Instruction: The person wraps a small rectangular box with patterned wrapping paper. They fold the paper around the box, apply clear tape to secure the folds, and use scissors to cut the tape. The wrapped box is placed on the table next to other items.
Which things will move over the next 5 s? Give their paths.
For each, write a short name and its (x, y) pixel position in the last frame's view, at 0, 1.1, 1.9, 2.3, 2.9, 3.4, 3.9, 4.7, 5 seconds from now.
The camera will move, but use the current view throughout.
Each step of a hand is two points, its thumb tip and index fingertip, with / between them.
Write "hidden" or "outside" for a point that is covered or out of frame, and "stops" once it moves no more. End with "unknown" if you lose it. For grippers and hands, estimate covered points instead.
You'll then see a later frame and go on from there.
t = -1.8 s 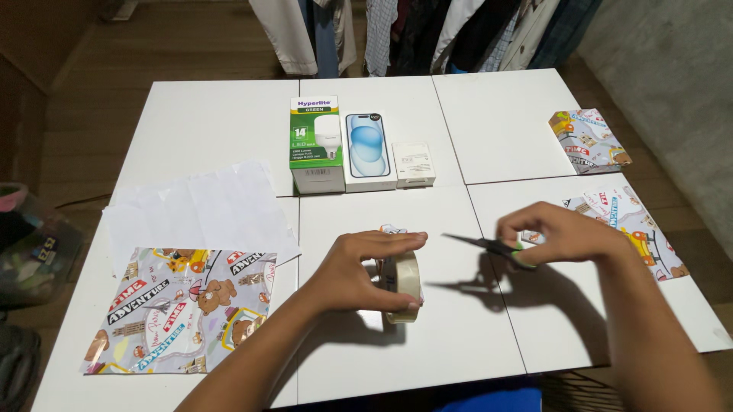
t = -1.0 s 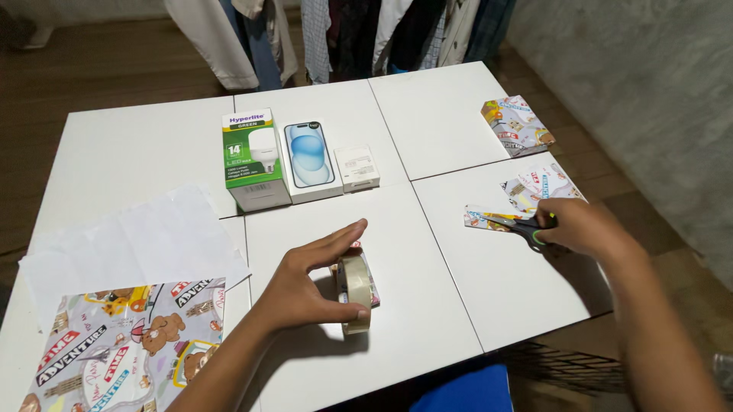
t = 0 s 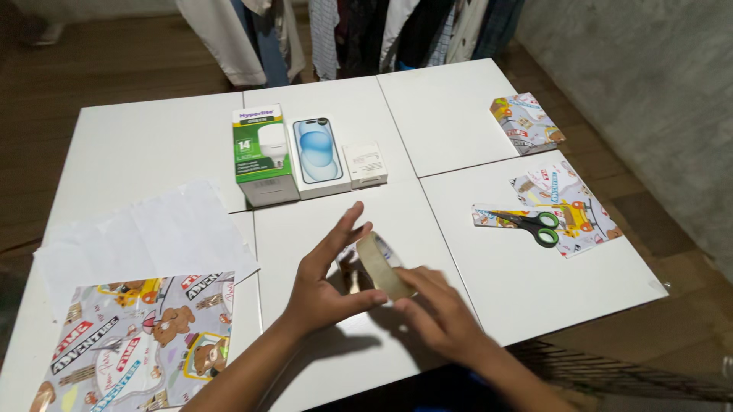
roll of clear tape: (378, 269) (532, 213) stops
slim box in patterned wrapping paper: (371, 265) (359, 279) (353, 269) (357, 268) (356, 273) (363, 245) stops
left hand: (384, 301)/(353, 208) (393, 314)/(349, 218) (355, 251)/(309, 190) (349, 253)/(335, 236) (345, 250)/(316, 200) (363, 259)/(317, 188) (370, 265)/(332, 199) (355, 249)/(330, 208) (357, 257)/(343, 231)
right hand: (400, 304)/(392, 270) (418, 239)/(409, 234) (378, 227)/(381, 229) (358, 248)/(364, 218) (359, 251)/(367, 205) (375, 241)/(379, 191) (385, 247)/(377, 204) (375, 240)/(379, 207) (377, 241)/(380, 209)

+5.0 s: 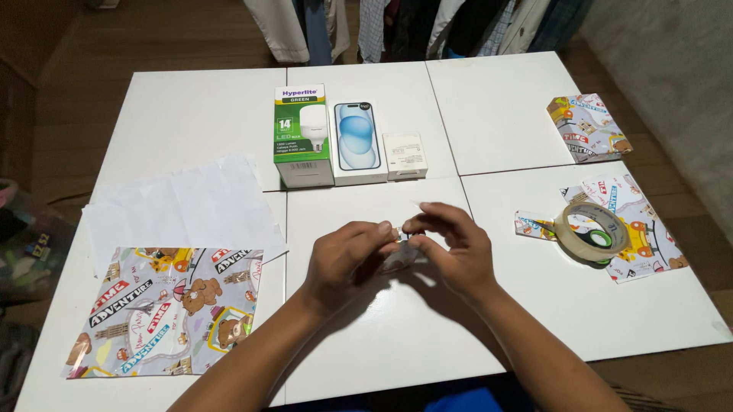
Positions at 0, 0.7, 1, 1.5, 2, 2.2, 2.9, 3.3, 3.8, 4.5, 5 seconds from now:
left hand: (393, 256)/(384, 228) (392, 255)/(387, 235) (391, 259)/(388, 234) (393, 267)/(381, 234) (389, 257)/(374, 227) (388, 256)/(370, 229) (387, 257)/(356, 215) (391, 256)/(353, 215) (390, 255)/(363, 213) (388, 254)/(362, 208) (385, 253)/(359, 207)
right hand: (415, 241)/(422, 208) (427, 259)/(428, 235) (425, 259)/(426, 254) (407, 242)/(416, 242) (408, 245)/(413, 243) (409, 245)/(413, 245) (430, 253)/(404, 236) (412, 255)/(402, 239) (409, 252)/(403, 237) (404, 259)/(398, 247) (402, 246)/(405, 246)

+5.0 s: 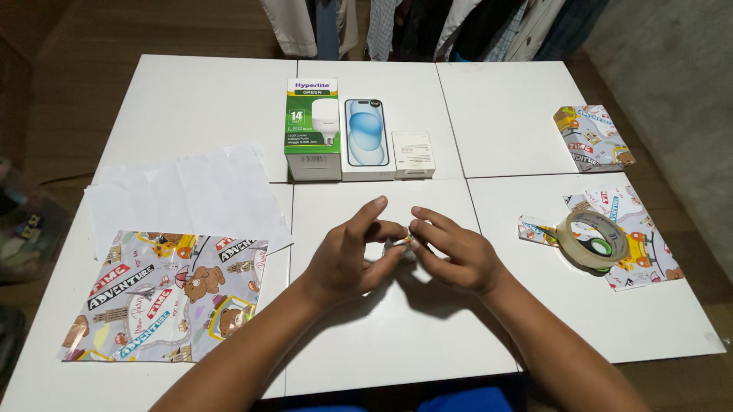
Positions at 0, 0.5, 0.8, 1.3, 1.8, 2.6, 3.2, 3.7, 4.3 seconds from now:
slim box in patterned wrapping paper: (404, 250) (406, 245) (409, 246) (405, 248) (405, 248) (403, 247) (404, 212) (421, 230) (419, 248)
left hand: (400, 249)/(381, 202) (400, 247)/(380, 199) (402, 250)/(383, 203) (399, 247)/(383, 198) (397, 246)/(383, 195) (393, 244)/(370, 185) (369, 229)/(333, 150) (374, 242)/(383, 216) (405, 258)/(403, 241)
right hand: (415, 243)/(419, 243) (420, 239)/(415, 234) (423, 252)/(413, 243) (429, 253)/(410, 236) (418, 263)/(408, 240) (433, 264)/(419, 250) (443, 214)/(434, 184) (466, 241)/(451, 217) (431, 255)/(430, 239)

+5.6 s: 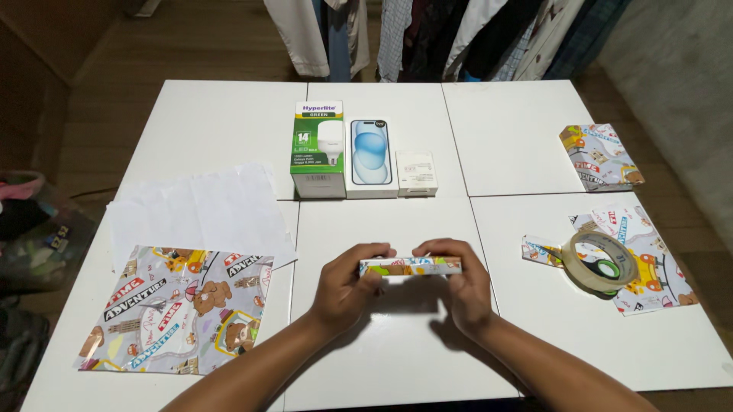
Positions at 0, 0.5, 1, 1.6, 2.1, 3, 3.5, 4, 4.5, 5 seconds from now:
slim box in patterned wrapping paper: (410, 267) (413, 264) (416, 259) (407, 250) (410, 251) (412, 255) (409, 253) (411, 247) (413, 250) (413, 252)
left hand: (377, 273)/(386, 250) (374, 275)/(380, 251) (369, 273)/(377, 247) (358, 260)/(366, 236) (371, 280)/(357, 225) (373, 289)/(363, 227) (367, 287)/(361, 229) (367, 265)/(360, 225) (361, 264)/(373, 239) (362, 268)/(372, 242)
right hand: (452, 269)/(432, 250) (445, 275)/(441, 252) (450, 269)/(443, 248) (462, 258)/(435, 231) (457, 272)/(445, 224) (464, 286)/(448, 223) (457, 282)/(444, 221) (446, 263)/(444, 212) (466, 252)/(443, 239) (465, 253)/(443, 239)

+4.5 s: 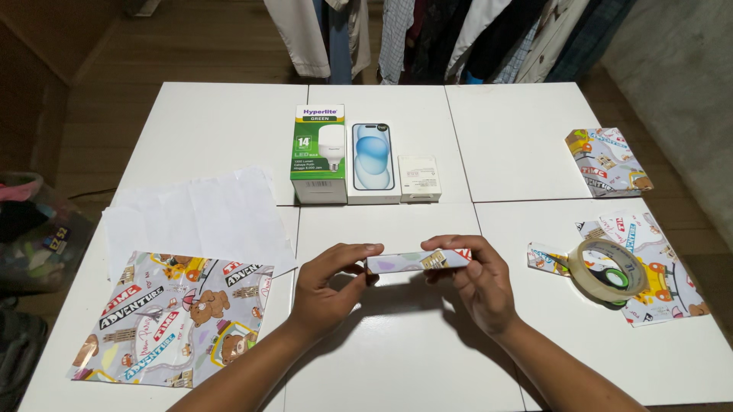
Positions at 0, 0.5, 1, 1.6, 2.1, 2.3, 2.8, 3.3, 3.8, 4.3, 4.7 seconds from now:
slim box in patterned wrapping paper: (418, 261) (419, 263) (417, 261) (414, 262) (412, 266) (413, 266) (410, 264) (405, 261) (410, 272) (409, 268) (400, 271)
left hand: (364, 274)/(377, 249) (365, 279)/(376, 252) (371, 278)/(382, 248) (373, 298)/(371, 244) (370, 303)/(369, 243) (369, 302)/(368, 241) (370, 294)/(359, 223) (365, 276)/(367, 240) (367, 280)/(373, 257) (364, 278)/(371, 253) (363, 284)/(367, 254)
right hand: (473, 262)/(449, 248) (473, 264)/(449, 249) (470, 267)/(449, 251) (453, 288)/(448, 224) (445, 299)/(451, 229) (442, 298)/(447, 233) (438, 298)/(448, 240) (438, 293)/(447, 259) (454, 285)/(439, 259) (453, 286)/(434, 259) (432, 290)/(427, 267)

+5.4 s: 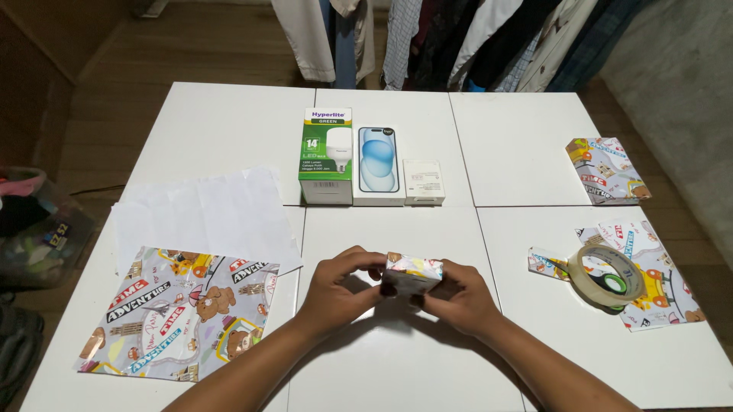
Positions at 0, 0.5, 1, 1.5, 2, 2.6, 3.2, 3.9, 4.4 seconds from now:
left hand: (389, 292)/(388, 262) (395, 297)/(394, 278) (394, 295)/(396, 273) (383, 295)/(394, 274) (375, 288)/(382, 267) (373, 286)/(378, 264) (371, 285)/(378, 266) (372, 279)/(376, 252) (379, 280)/(379, 244)
right hand: (417, 301)/(412, 277) (420, 298)/(417, 274) (419, 298)/(415, 271) (447, 293)/(456, 257) (453, 278)/(455, 258) (448, 287)/(442, 267) (449, 285)/(451, 258) (437, 290)/(433, 270) (435, 286)/(436, 266)

